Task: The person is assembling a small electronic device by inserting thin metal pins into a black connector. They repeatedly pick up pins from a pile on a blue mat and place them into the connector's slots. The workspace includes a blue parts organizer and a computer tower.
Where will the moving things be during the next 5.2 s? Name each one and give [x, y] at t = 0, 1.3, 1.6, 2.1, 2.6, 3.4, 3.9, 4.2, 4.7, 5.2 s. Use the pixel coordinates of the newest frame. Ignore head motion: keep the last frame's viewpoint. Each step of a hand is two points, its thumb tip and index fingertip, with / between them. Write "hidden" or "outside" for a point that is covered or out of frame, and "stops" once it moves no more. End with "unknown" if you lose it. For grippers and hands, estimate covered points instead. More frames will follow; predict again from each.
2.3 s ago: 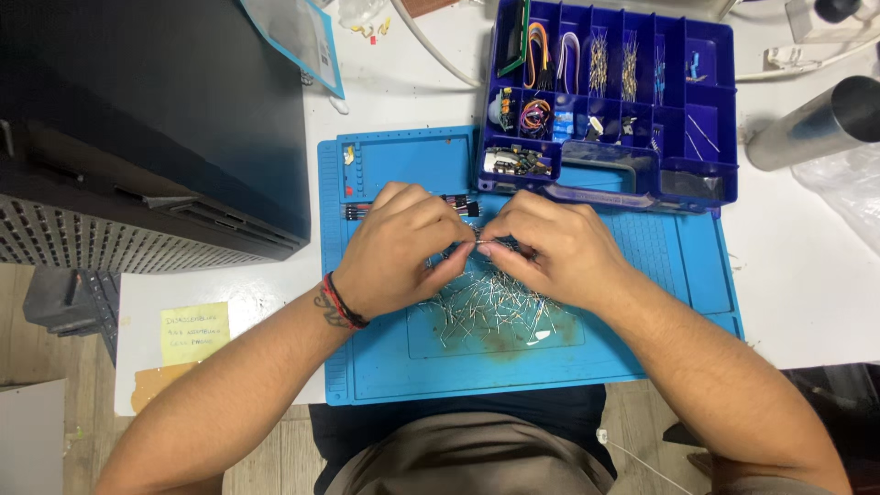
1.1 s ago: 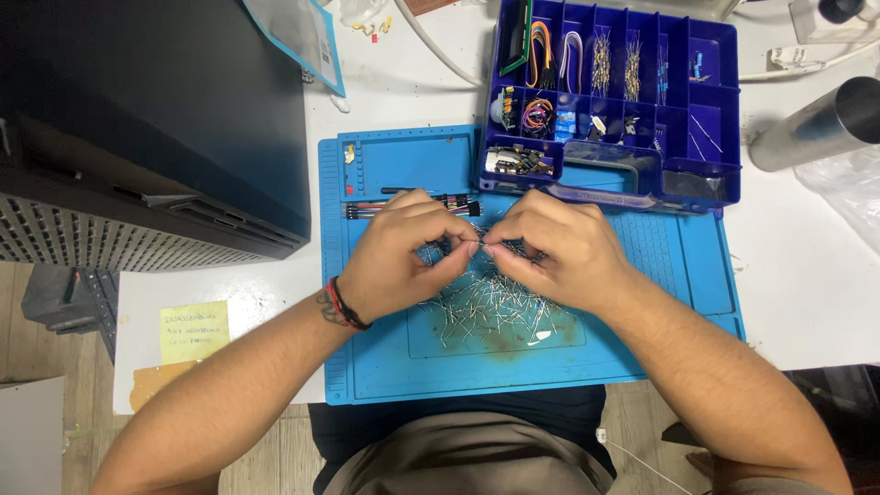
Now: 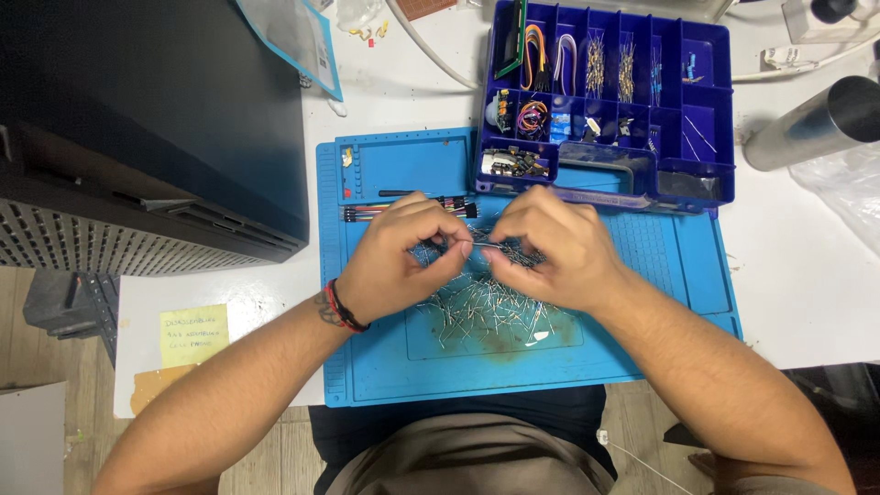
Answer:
small resistor with wire leads: [480, 243] [465, 257] [473, 242] [480, 240] [475, 235] [477, 234] [476, 241] [478, 234] [476, 244] [476, 234]
left hand: [467, 243]/[470, 247] [457, 246]/[450, 253] [461, 240]/[464, 240] [470, 242]/[476, 241] [468, 235]/[474, 231] [466, 238]/[470, 232] [468, 240]/[472, 233] [463, 236]/[466, 231] [467, 242]/[467, 241] [462, 235]/[466, 230]

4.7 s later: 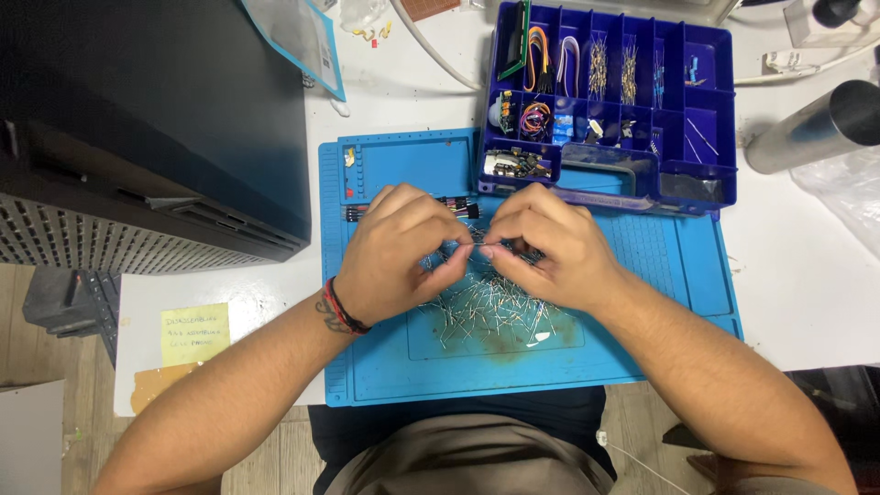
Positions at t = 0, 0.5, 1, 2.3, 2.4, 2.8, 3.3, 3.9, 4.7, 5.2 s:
small resistor with wire leads: [478, 245] [478, 235] [538, 193] hidden hidden hidden hidden hidden hidden hidden
left hand: [469, 242]/[469, 242] [464, 236]/[468, 231] [445, 209]/[450, 209] [423, 208]/[451, 214] [424, 208]/[451, 214] [419, 204]/[441, 194] [421, 211]/[436, 193] [419, 215]/[433, 194] [406, 199]/[435, 192] [403, 198]/[433, 192]
right hand: [487, 243]/[488, 241] [494, 231]/[489, 232] [540, 187]/[543, 185] [501, 222]/[486, 207] [502, 222]/[491, 210] [550, 243]/[533, 226] [545, 238]/[537, 229] [464, 225]/[456, 216] [465, 250]/[470, 240] [447, 286]/[452, 247]

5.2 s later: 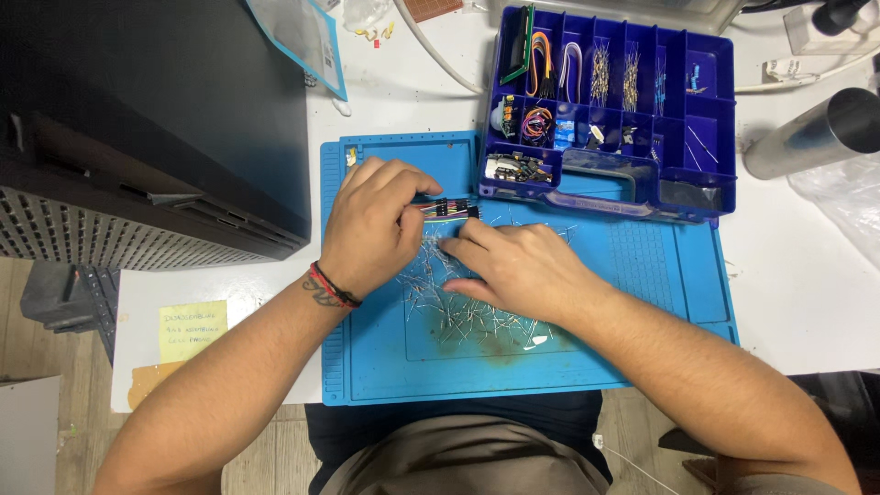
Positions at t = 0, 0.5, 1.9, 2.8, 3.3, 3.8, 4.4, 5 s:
left hand: [404, 199]/[434, 194] [412, 203]/[442, 202] [462, 224]/[467, 222] [453, 214]/[463, 212] [456, 222]/[463, 218] [457, 222]/[465, 216] [465, 232]/[469, 226] [462, 225]/[471, 219]
right hand: [447, 288]/[453, 249] [454, 257]/[452, 249] [476, 222]/[471, 221] [518, 203]/[510, 210] [482, 222]/[483, 216] [484, 221]/[483, 225] [463, 244]/[484, 237] [476, 221]/[476, 221]

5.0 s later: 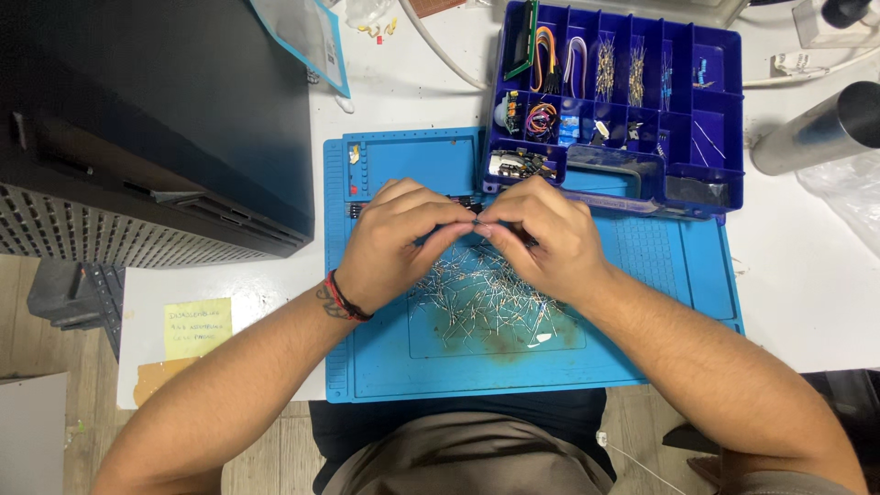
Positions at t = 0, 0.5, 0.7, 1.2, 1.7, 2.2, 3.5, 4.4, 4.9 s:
right hand: [479, 219]/[479, 219] [483, 217]/[485, 223] [479, 221]/[484, 221] [487, 219]/[489, 231] [489, 217]/[491, 207] [494, 211]/[485, 216] [471, 250]/[474, 195] [585, 113]/[645, 41] [627, 82]/[696, 1]

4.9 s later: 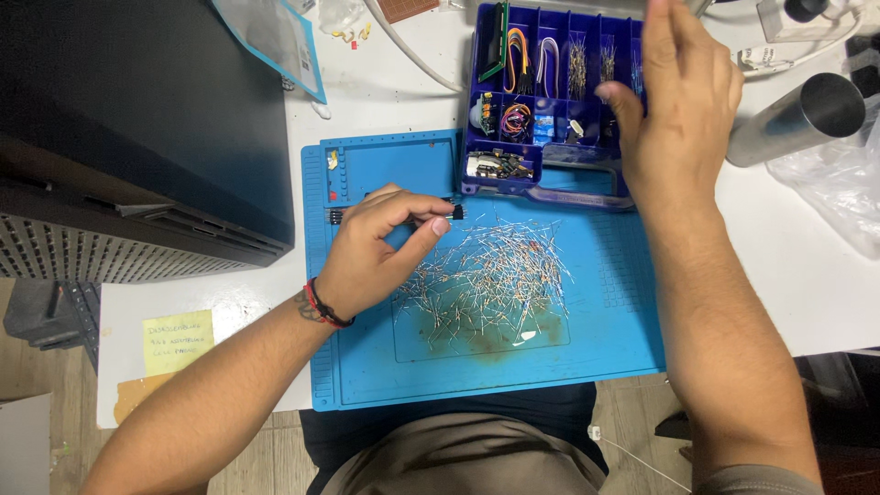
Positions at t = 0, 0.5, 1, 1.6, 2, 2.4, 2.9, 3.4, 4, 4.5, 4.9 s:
small resistor with wire leads: hidden hidden hidden hidden [450, 224] [444, 218] [464, 218] [591, 99] hidden hidden hidden
left hand: [445, 224]/[449, 213] [444, 223]/[450, 212] [455, 252]/[466, 223] [460, 261]/[465, 245] [443, 232]/[448, 228] [429, 218]/[433, 210] [428, 215]/[430, 205] [443, 224]/[444, 203] [447, 246]/[462, 224] [446, 244]/[448, 235] [442, 246]/[449, 235]
right hand: [599, 80]/[659, 0] [535, 161]/[600, 144] [538, 210]/[548, 246] [537, 193]/[518, 232] [533, 187]/[500, 211] [526, 190]/[496, 210] [481, 218]/[494, 218] [604, 103]/[620, 110] [581, 97]/[587, 91] [503, 182]/[507, 178] [479, 239]/[490, 243]

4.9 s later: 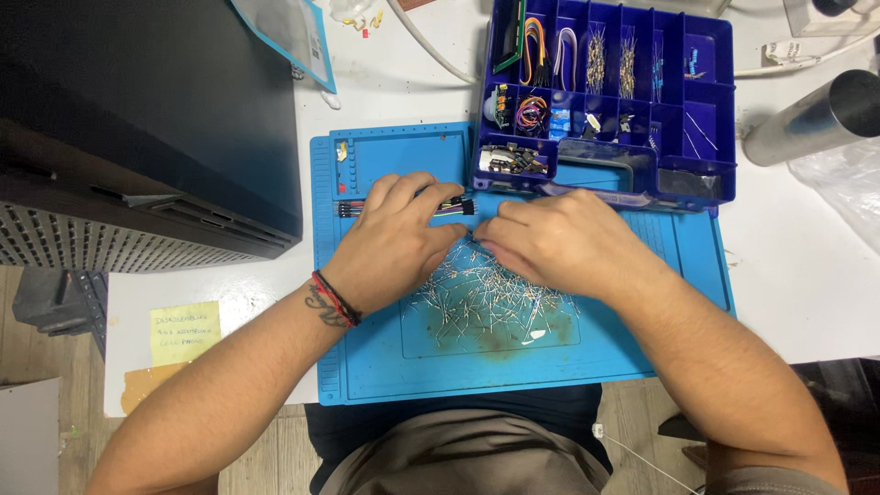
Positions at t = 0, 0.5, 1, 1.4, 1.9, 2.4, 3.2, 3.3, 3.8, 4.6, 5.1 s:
left hand: [450, 241]/[458, 230] [450, 240]/[457, 230] [460, 233]/[462, 226] [463, 234]/[464, 226] [464, 242]/[468, 233] [463, 239]/[462, 232] [471, 246]/[469, 243] [470, 247]/[469, 244] [465, 240]/[469, 237] [463, 236]/[461, 234] [465, 237]/[465, 203]
right hand: [489, 236]/[501, 240] [478, 251]/[495, 241] [484, 221]/[490, 223] [477, 226]/[478, 223] [478, 237]/[482, 241] [475, 236]/[481, 240] [477, 237]/[485, 245] [476, 237]/[486, 245] [472, 239]/[483, 243] [482, 232]/[490, 238] [482, 231]/[488, 235]

